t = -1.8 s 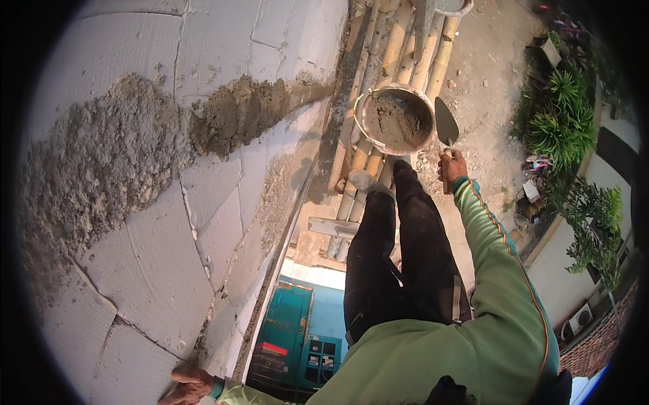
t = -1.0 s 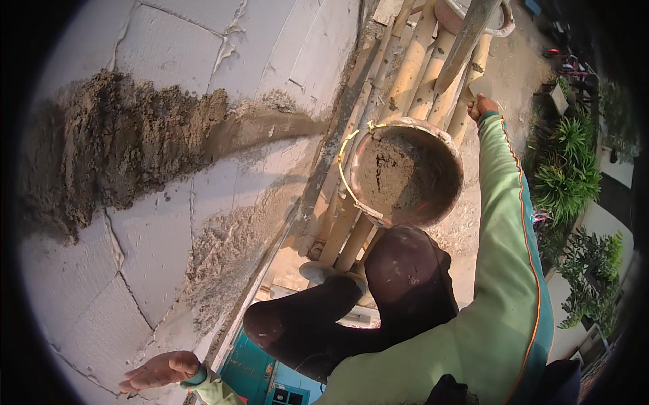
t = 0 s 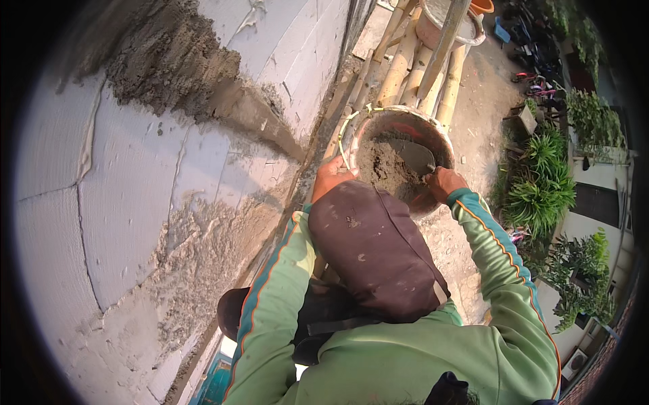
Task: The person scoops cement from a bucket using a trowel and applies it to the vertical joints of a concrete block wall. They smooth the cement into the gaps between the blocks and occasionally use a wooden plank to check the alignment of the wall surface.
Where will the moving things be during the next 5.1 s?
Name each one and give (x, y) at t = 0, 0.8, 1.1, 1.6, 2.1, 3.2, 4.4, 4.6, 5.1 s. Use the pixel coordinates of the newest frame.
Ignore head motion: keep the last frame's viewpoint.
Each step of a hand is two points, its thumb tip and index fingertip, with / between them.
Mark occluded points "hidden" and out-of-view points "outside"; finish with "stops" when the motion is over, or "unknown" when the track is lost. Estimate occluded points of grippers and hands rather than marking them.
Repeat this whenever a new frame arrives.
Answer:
trowel with wooden handle: (420, 160) (422, 146) (474, 38) (599, 181) (427, 161) (397, 130) hidden hidden (237, 40)
left hand: (359, 174)/(355, 158) (345, 169)/(338, 155) (287, 156)/(266, 131) unknown
right hand: (427, 180)/(436, 182) (428, 178)/(413, 168) (493, 95)/(455, 58) (530, 69)/(549, 48) (442, 174)/(450, 165) (411, 180)/(401, 161) unknown

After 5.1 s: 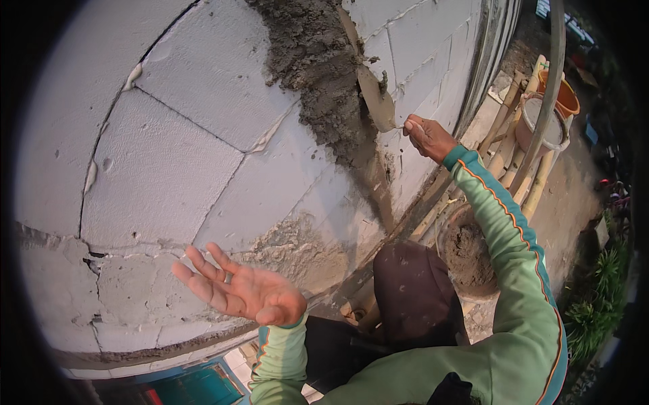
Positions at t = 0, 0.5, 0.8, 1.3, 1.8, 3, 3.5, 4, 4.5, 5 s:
trowel with wooden handle: (382, 111) (389, 162) (376, 97) (355, 147) (362, 183) (366, 177) (375, 186) (345, 129) (349, 92) (355, 140)
left hand: (266, 322)/(187, 273) (272, 305)/(194, 257) (260, 295)/(192, 252) (232, 338)/(167, 288) (223, 318)/(168, 272) (220, 302)/(174, 267) (221, 299)/(174, 264) (236, 301)/(178, 261) (236, 297)/(181, 258) (242, 300)/(184, 260)
right hand: (406, 122)/(408, 139) (405, 173)/(400, 187) (389, 151)/(390, 143) (369, 181)/(377, 177) (373, 201)/(376, 195) (362, 181)/(356, 199) (371, 190)/(365, 204) (345, 146)/(339, 167) (357, 124)/(363, 136) (357, 166)/(363, 174)

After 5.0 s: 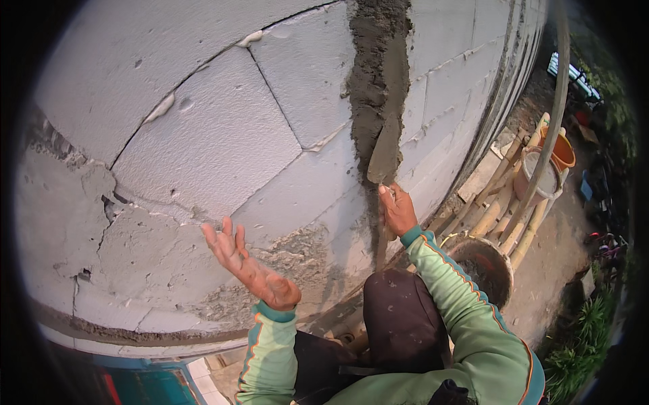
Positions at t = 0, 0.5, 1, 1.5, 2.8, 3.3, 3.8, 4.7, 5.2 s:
trowel with wooden handle: (382, 167) (399, 116) (403, 12) (418, 104) (401, 166) (382, 174) (406, 139) (387, 166) (389, 129)
left hand: (278, 280)/(218, 231) (278, 271)/(219, 228) (273, 271)/(216, 226) (270, 271)/(213, 224) (263, 276)/(205, 227) (267, 275)/(209, 229) (266, 270)/(212, 228) (270, 270)/(212, 226) (270, 264)/(215, 220)
right hand: (381, 189)/(383, 198) (407, 141)/(401, 155) (422, 32)/(423, 60) (427, 138)/(427, 153) (406, 179)/(406, 198) (381, 190)/(372, 201) (403, 161)/(394, 172) (390, 186)/(389, 199) (394, 137)/(386, 159)

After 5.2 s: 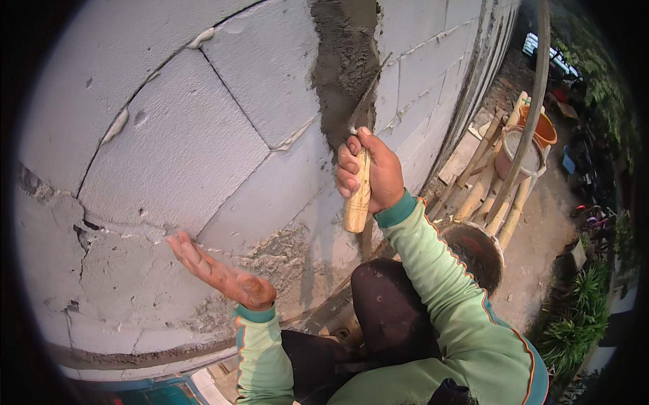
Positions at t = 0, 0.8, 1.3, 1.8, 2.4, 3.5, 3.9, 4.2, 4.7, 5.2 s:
trowel with wooden handle: (358, 119) (360, 52) (362, 166) (387, 117) (364, 183) (365, 193) (369, 205) (361, 199) (356, 190) (361, 210)
left hand: (246, 278)/(185, 237) (254, 276)/(190, 237) (252, 274)/(189, 237) (251, 278)/(187, 237) (252, 274)/(190, 236) (262, 303)/(189, 248) (258, 298)/(190, 244) (260, 294)/(196, 239) (257, 288)/(203, 239) (253, 288)/(197, 242)
right hand: (364, 128)/(357, 151) (367, 72)/(371, 94) (365, 185)/(367, 198) (395, 134)/(400, 152) (366, 192)/(364, 205) (366, 213)/(375, 214) (363, 227)/(368, 227) (354, 216)/(352, 219) (346, 202)/(346, 215) (355, 219)/(354, 227)

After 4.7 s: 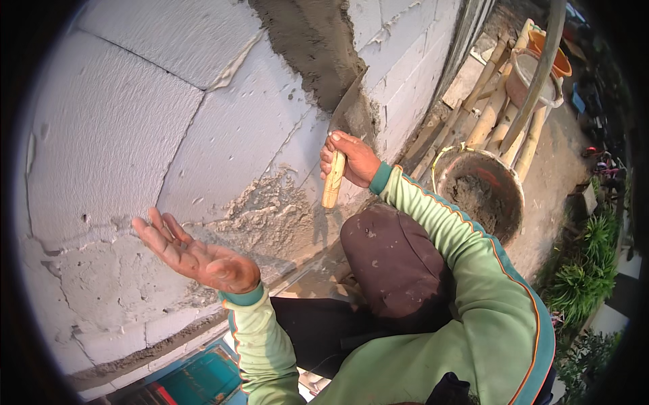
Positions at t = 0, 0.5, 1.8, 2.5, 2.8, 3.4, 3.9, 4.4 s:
trowel with wooden handle: (343, 119) (357, 142) (354, 126) (360, 140) (364, 139) (358, 113) (336, 45) outside
left hand: (214, 275)/(150, 226) (210, 275)/(146, 231) (213, 273)/(145, 224) (207, 271)/(140, 237) (211, 248)/(144, 219) (211, 243)/(147, 218) (224, 236)/(153, 215) (223, 235)/(155, 213)
right hand: (333, 136)/(335, 150) (351, 152)/(351, 161) (355, 148)/(359, 152) (357, 153)/(361, 164) (359, 152)/(360, 163) (351, 131)/(348, 140) (333, 64)/(335, 88) (324, 16)/(335, 45)

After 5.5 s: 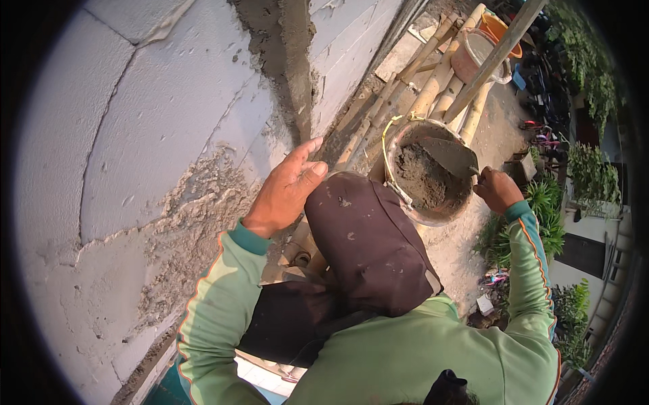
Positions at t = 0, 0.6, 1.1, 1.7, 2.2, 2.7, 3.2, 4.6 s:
trowel with wooden handle: (456, 160) (408, 194) (412, 198) (479, 124) hidden hidden (443, 187) hidden
left hand: (328, 169)/(318, 141) (388, 179)/(377, 162) (392, 178)/(382, 164) unknown
right hand: (476, 184)/(484, 180) (422, 198)/(427, 215) (421, 210)/(427, 222) (485, 176)/(471, 171) unknown

